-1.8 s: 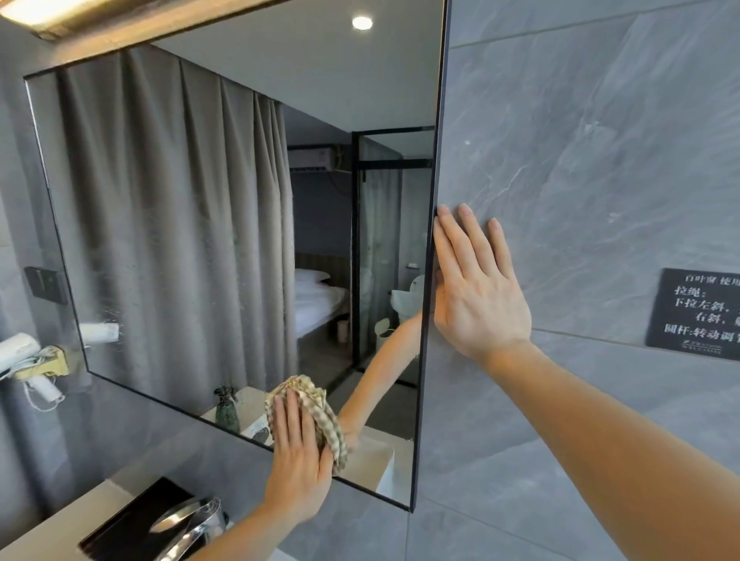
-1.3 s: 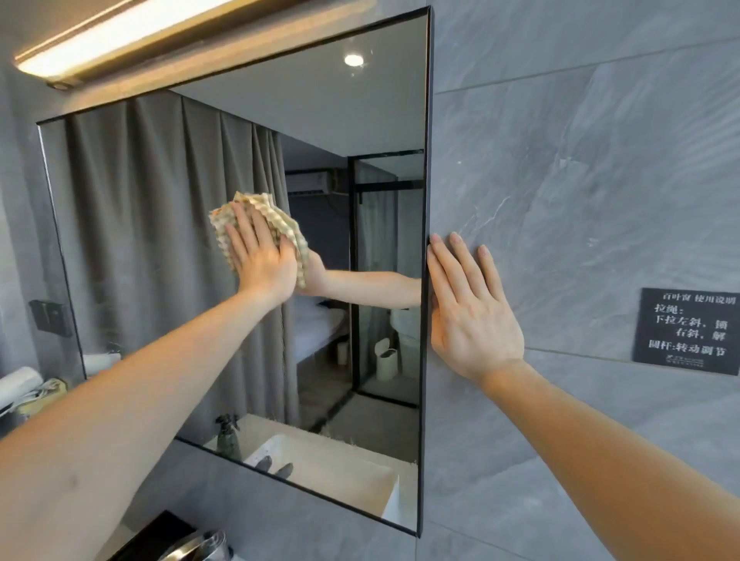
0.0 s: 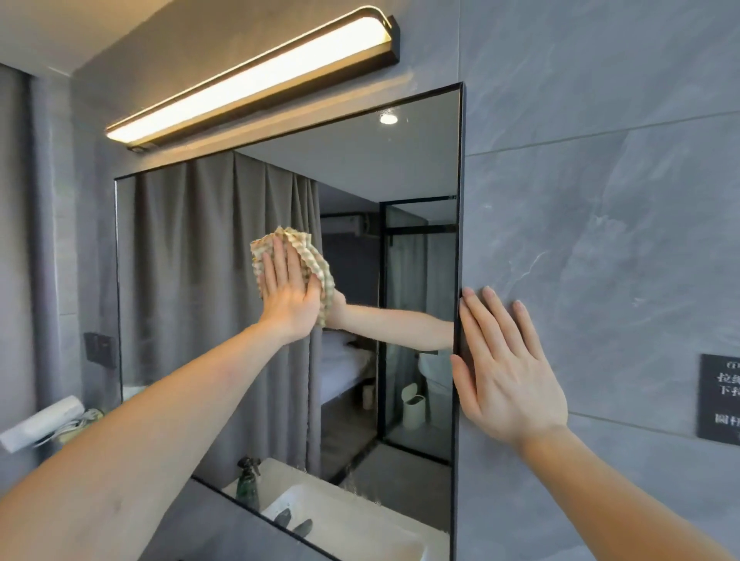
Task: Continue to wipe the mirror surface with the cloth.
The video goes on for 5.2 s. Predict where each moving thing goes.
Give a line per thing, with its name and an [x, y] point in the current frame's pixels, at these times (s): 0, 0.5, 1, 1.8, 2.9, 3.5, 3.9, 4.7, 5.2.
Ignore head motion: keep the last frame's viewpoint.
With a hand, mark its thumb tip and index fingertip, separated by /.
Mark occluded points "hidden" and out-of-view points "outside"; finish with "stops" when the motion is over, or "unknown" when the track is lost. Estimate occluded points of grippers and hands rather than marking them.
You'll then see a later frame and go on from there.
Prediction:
yellow and brown checkered cloth: [291, 271] [241, 317] [252, 303] [380, 153] [377, 146] [379, 156] [309, 167] [334, 154] [319, 163]
left hand: [312, 271]/[283, 243] [258, 309]/[233, 297] [273, 297]/[242, 278] [410, 163]/[382, 120] [409, 153]/[380, 110] [414, 177]/[398, 122] [337, 164]/[306, 129] [365, 165]/[342, 117] [346, 169]/[326, 131]
right hand: [461, 351]/[472, 298] [457, 352]/[473, 299] [455, 352]/[471, 300] [455, 353]/[471, 299] [455, 354]/[471, 300] [442, 285]/[453, 228] [434, 274]/[443, 217] [433, 273]/[448, 213] [434, 273]/[449, 213]

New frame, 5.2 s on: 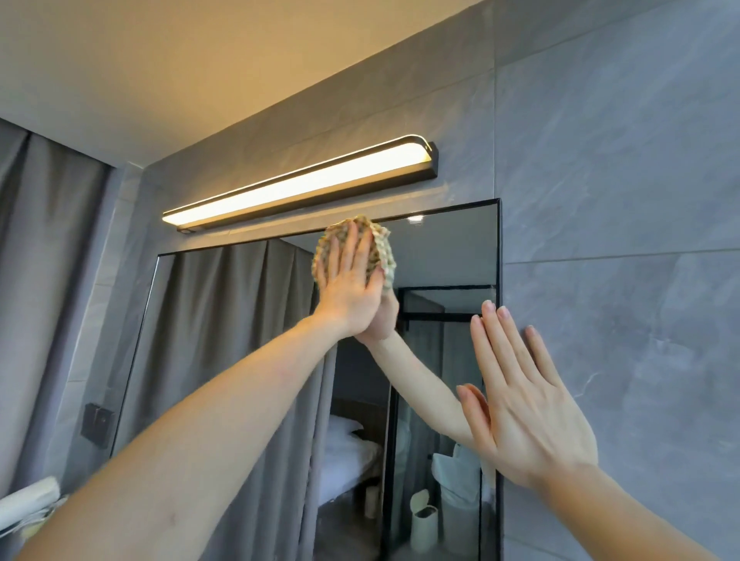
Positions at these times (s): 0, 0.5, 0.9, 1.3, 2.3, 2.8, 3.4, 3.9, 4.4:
yellow and brown checkered cloth: [354, 257] [273, 325] [412, 294] [231, 406] [350, 323] [230, 549] [264, 349] [216, 510] [285, 353]
left hand: [379, 264]/[363, 228] [296, 319]/[269, 301] [440, 316]/[428, 265] [251, 393]/[226, 380] [376, 336]/[354, 294] [249, 536]/[214, 513] [288, 339]/[264, 318] [238, 494]/[211, 484] [311, 352]/[286, 324]
right hand: [470, 381]/[486, 318] [468, 382]/[484, 318] [473, 389]/[499, 328] [473, 405]/[503, 345] stops

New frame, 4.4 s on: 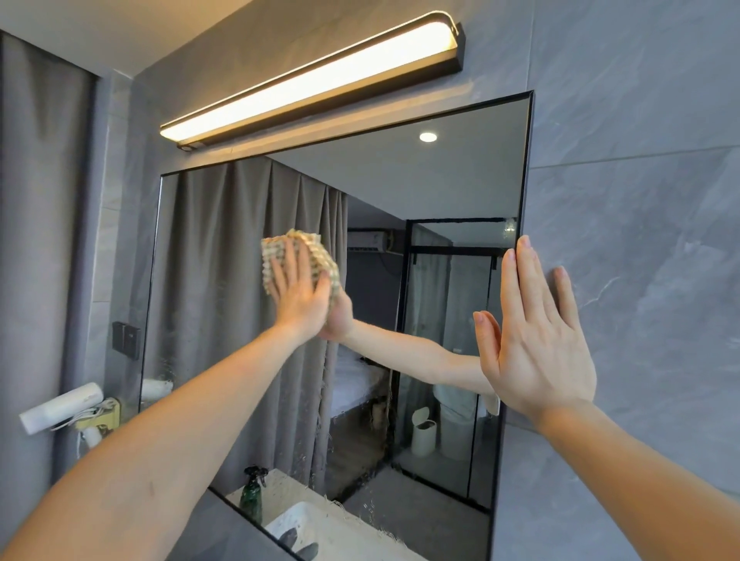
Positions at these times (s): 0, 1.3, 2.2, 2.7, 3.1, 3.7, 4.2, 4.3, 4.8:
yellow and brown checkered cloth: [299, 268] [284, 306] [276, 444] [322, 320] [362, 395] [349, 492] [444, 473] outside [368, 510]
left hand: [325, 268]/[299, 241] [305, 308]/[280, 277] [292, 454]/[263, 421] [342, 330]/[321, 290] [389, 426]/[373, 369] [378, 530]/[354, 462] [473, 529]/[465, 449] outside/[469, 554] outside/[391, 496]

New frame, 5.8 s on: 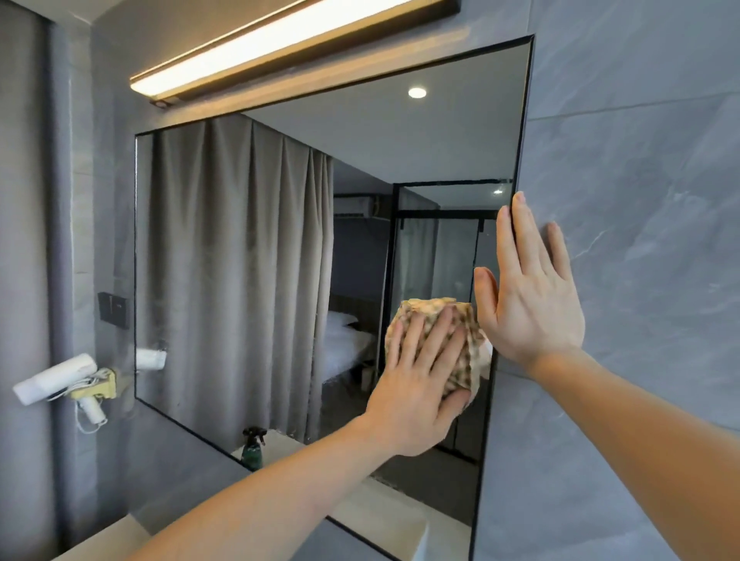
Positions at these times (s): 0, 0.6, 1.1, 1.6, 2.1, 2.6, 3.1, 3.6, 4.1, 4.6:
yellow and brown checkered cloth: [435, 349] [262, 340] [441, 136] [419, 94] [262, 265] [375, 138] [373, 124] [265, 294] [355, 306] [347, 178]
left hand: [462, 387]/[454, 324] [286, 328]/[254, 312] [483, 159]/[458, 103] [456, 108]/[425, 62] [284, 245]/[254, 245] [420, 141]/[378, 103] [407, 128]/[378, 88] [286, 282]/[256, 268] [390, 328]/[364, 279] [375, 188]/[350, 151]

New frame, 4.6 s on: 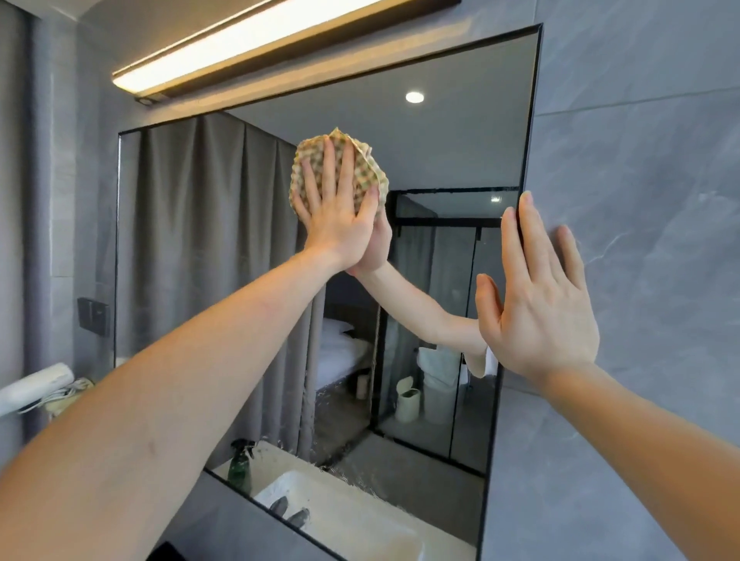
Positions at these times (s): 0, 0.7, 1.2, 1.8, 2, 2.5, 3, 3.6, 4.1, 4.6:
yellow and brown checkered cloth: [339, 176] [249, 406] [336, 285] [307, 403] [275, 461] [343, 350] [362, 426] [337, 518] [435, 423] [465, 155]
left hand: [369, 186]/[342, 148] [269, 408]/[235, 384] [375, 301]/[342, 254] [334, 422]/[309, 376] [302, 468]/[269, 433] [382, 370]/[348, 319] [392, 453]/[367, 396] [373, 549]/[337, 491] [475, 477]/[464, 399] [510, 183]/[496, 120]
right hand: [495, 271]/[525, 212] [493, 271]/[524, 209] [493, 271]/[523, 209] [492, 272]/[522, 209] [492, 271]/[523, 209] [493, 272]/[523, 210] [497, 395]/[513, 330] [496, 411]/[517, 349] [512, 408]/[511, 351] [514, 410]/[512, 355]

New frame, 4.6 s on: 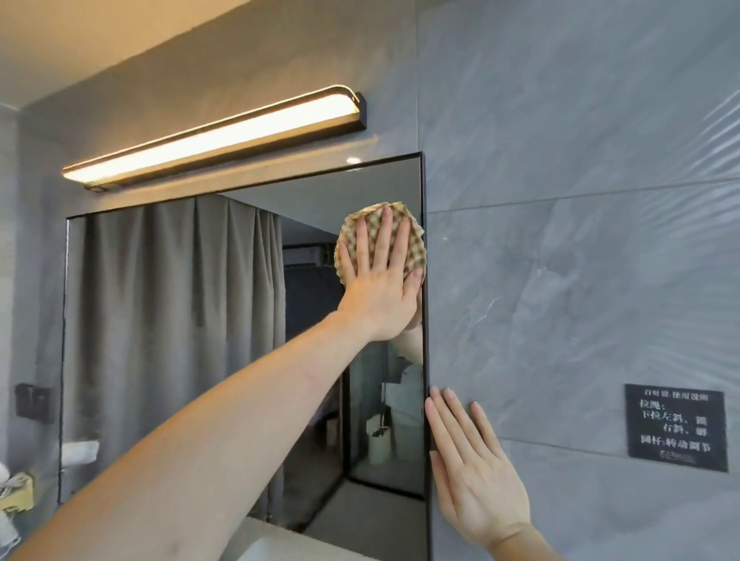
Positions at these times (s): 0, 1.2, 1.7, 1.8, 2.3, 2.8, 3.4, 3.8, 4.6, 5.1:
yellow and brown checkered cloth: [380, 246] [392, 529] [347, 520] [321, 455] [274, 270] [233, 446] [255, 403] [320, 227] [191, 323] [354, 197]
left hand: [416, 266]/[400, 220] outside/[412, 513] outside/[364, 506] [344, 487]/[333, 430] [301, 269]/[268, 243] [255, 454]/[223, 428] [285, 408]/[245, 375] [354, 241]/[329, 196] [218, 300]/[187, 301] [390, 212]/[369, 166]
right hand: [441, 447]/[435, 400] [446, 446]/[438, 399] [443, 445]/[437, 397] [441, 446]/[436, 398] [433, 449]/[438, 400] [433, 448]/[438, 399] [431, 449]/[435, 396] [404, 333]/[410, 278] [398, 312]/[413, 259] [399, 313]/[418, 257]

